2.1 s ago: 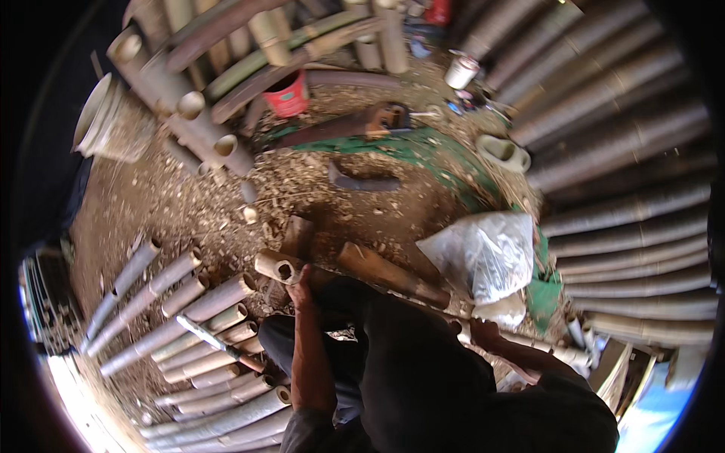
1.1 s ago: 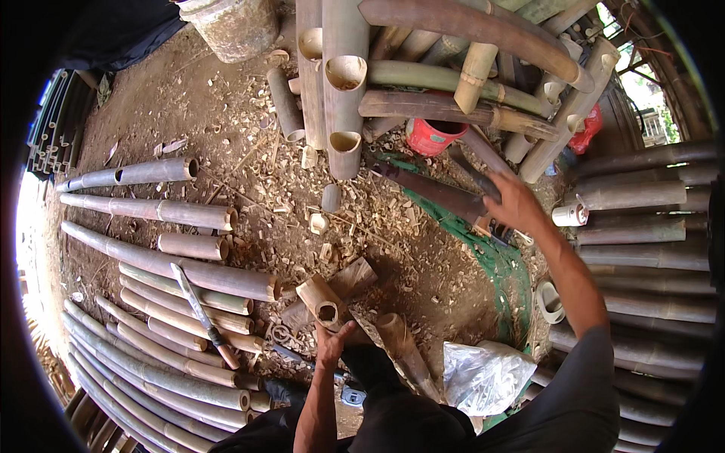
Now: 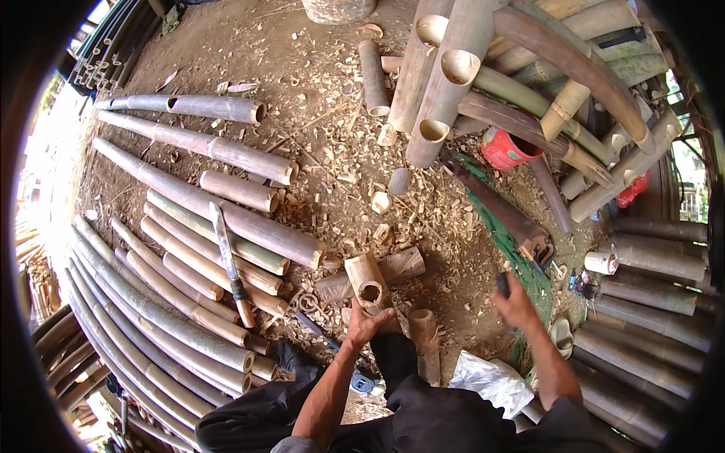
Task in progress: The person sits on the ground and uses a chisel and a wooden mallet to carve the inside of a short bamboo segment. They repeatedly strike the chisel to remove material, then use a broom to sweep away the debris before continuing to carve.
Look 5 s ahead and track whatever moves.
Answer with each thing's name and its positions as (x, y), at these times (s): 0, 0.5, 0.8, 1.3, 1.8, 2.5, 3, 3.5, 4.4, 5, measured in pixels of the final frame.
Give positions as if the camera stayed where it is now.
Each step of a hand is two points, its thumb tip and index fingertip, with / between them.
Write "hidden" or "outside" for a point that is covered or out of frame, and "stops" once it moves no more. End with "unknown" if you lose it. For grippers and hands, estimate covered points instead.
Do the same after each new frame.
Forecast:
curved carving knife with dark handle: (502, 283) (445, 316) (421, 311) (467, 317) (468, 318) (469, 301) (490, 230) (474, 266) (531, 254) (539, 324)
wooden club mallet: (426, 343) (426, 343) (426, 343) (444, 352) (445, 353) (450, 344) (461, 248) (460, 248) (460, 281) (460, 281)
hand saw: (506, 214) (506, 214) (506, 214) (506, 214) (506, 214) (506, 214) (506, 214) (506, 214) (499, 212) (528, 263)
right hand: (493, 294)/(497, 283) (435, 325)/(448, 310) (420, 326)/(425, 311) (460, 330)/(468, 322) (459, 330)/(467, 321) (465, 314)/(472, 309) (466, 240)/(492, 232) (460, 286)/(481, 271) (525, 268)/(536, 256) (526, 331)/(539, 328)

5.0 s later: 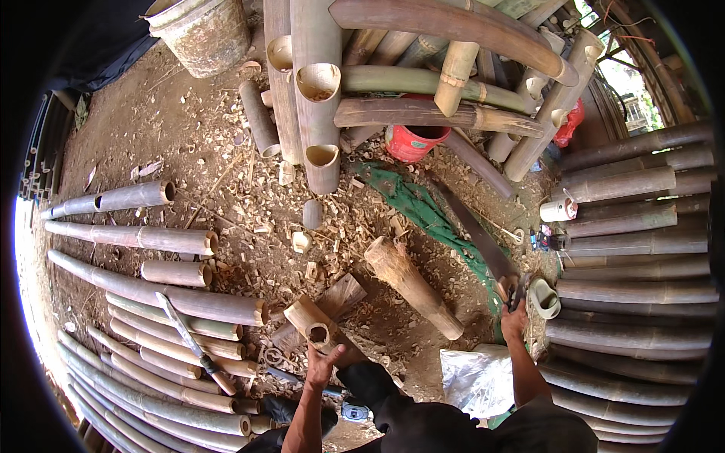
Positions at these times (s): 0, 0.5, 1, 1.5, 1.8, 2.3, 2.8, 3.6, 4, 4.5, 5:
curved carving knife with dark handle: (515, 296) (510, 286) (461, 153) (435, 131) (434, 132) (459, 176) (440, 296) (435, 294) (454, 304) (461, 316) (446, 318)
wooden club mallet: (412, 287) (412, 287) (412, 287) (412, 287) (412, 287) (412, 287) (408, 279) (403, 277) (423, 288) (438, 284) (438, 284)
hand saw: (481, 240) (494, 246) stops
right hand: (504, 307)/(517, 299) (503, 291)/(511, 282) (480, 163)/(473, 145) (454, 137)/(448, 130) (454, 140)/(446, 131) (460, 186)/(461, 169) (429, 322)/(449, 297) (425, 320)/(445, 298) (444, 327)/(462, 307) (453, 330)/(465, 311) (440, 336)/(451, 313)

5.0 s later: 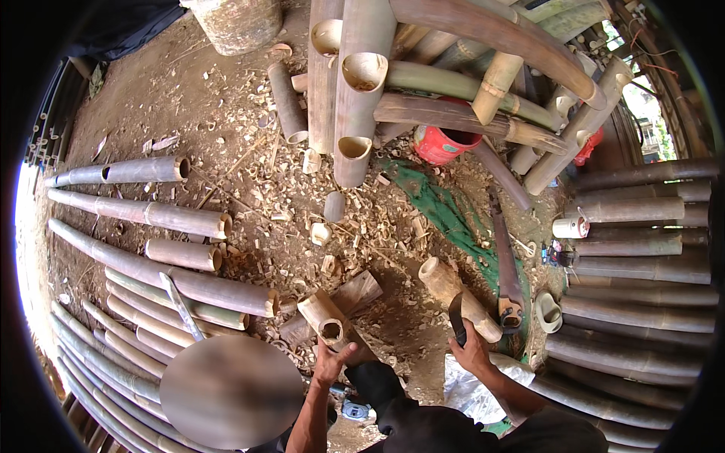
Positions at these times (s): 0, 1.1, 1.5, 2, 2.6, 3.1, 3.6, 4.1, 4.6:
curved carving knife with dark handle: (458, 323) (387, 357) (358, 336) (367, 288) (369, 287) (372, 343) (358, 358) (363, 334) (354, 274)
left hand: (354, 346)/(337, 327) (377, 352)/(385, 363) (361, 329)/(377, 350) (334, 328)/(346, 321) (329, 333)/(343, 318) (360, 339)/(378, 327) (349, 344)/(360, 365) (356, 328)/(371, 343) (329, 324)/(339, 319)
right hand: (450, 340)/(462, 318) (391, 366)/(383, 347) (376, 346)/(372, 333) (355, 332)/(361, 331) (341, 335)/(346, 331) (377, 350)/(370, 330) (370, 372)/(365, 354) (374, 341)/(366, 327) (348, 326)/(351, 322)

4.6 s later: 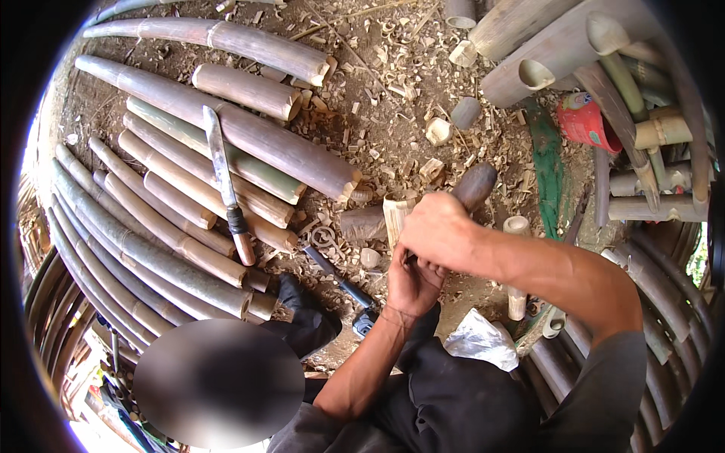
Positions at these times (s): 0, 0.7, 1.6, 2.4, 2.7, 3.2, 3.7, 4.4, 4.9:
curved carving knife with dark handle: (462, 198) (454, 227) (372, 274) (388, 270) (375, 296) (411, 300) (458, 318) (494, 310) (379, 295)
left hand: (405, 238)/(423, 239) (411, 253)/(438, 256) (350, 285)/(350, 274) (358, 277)/(356, 266) (344, 306)/(349, 293) (391, 329)/(387, 318) (425, 348)/(427, 317) (467, 388)/(472, 371) (348, 314)/(345, 297)
right hand: (430, 251)/(435, 248) (435, 267)/(441, 251) (394, 256)/(380, 260) (405, 257)/(392, 255) (395, 284)/(378, 284) (412, 285)/(401, 293) (472, 301)/(458, 303) (503, 282)/(490, 285) (397, 281)/(381, 284)

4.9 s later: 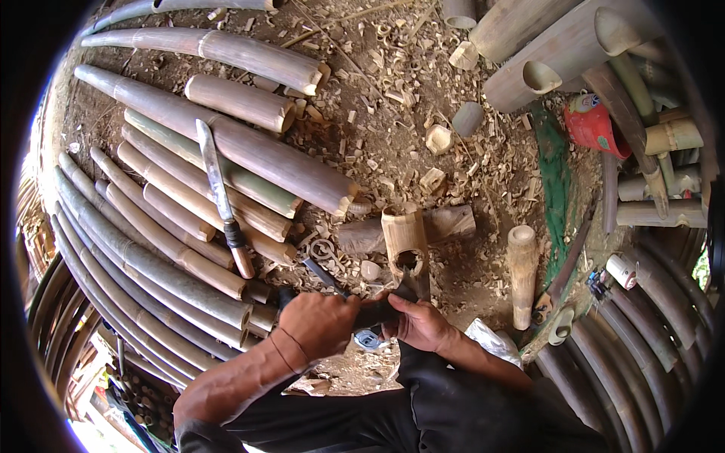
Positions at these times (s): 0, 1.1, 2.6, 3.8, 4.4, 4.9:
curved carving knife with dark handle: (377, 309) (407, 317) (403, 317) (380, 306) (391, 271) (380, 256)
left hand: (346, 328)/(343, 311) (386, 346)/(380, 328) (380, 343)/(377, 327) (384, 327)/(375, 308) (370, 279)/(359, 278) (380, 265)/(368, 270)
right hand: (395, 296)/(379, 298) (408, 296)/(399, 304) (405, 302)/(399, 306) (381, 292)/(380, 307) (410, 262)/(394, 265) (419, 259)/(407, 257)

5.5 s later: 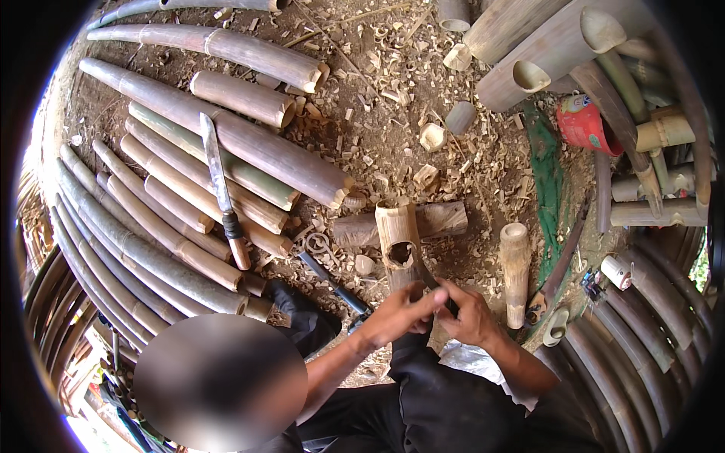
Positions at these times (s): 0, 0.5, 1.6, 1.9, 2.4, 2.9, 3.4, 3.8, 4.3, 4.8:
curved carving knife with dark handle: (437, 292) (432, 270) (429, 262) (429, 258) (439, 283) (408, 293) (405, 294) (422, 290) (435, 254) (425, 271)
left hand: (441, 291)/(430, 298) (428, 255)/(445, 262) (419, 249)/(434, 259) (410, 254)/(428, 252) (426, 269)/(447, 270) (405, 273)/(405, 299) (405, 278)/(393, 300) (422, 273)/(415, 296) (407, 255)/(426, 259) (441, 333)/(430, 294)
right hand: (437, 307)/(438, 279) (443, 280)/(444, 265) (441, 270)/(442, 262) (430, 276)/(434, 270) (446, 295)/(450, 273) (408, 310)/(416, 292) (395, 319)/(408, 278) (425, 311)/(427, 282) (433, 276)/(437, 264) (428, 281)/(438, 280)

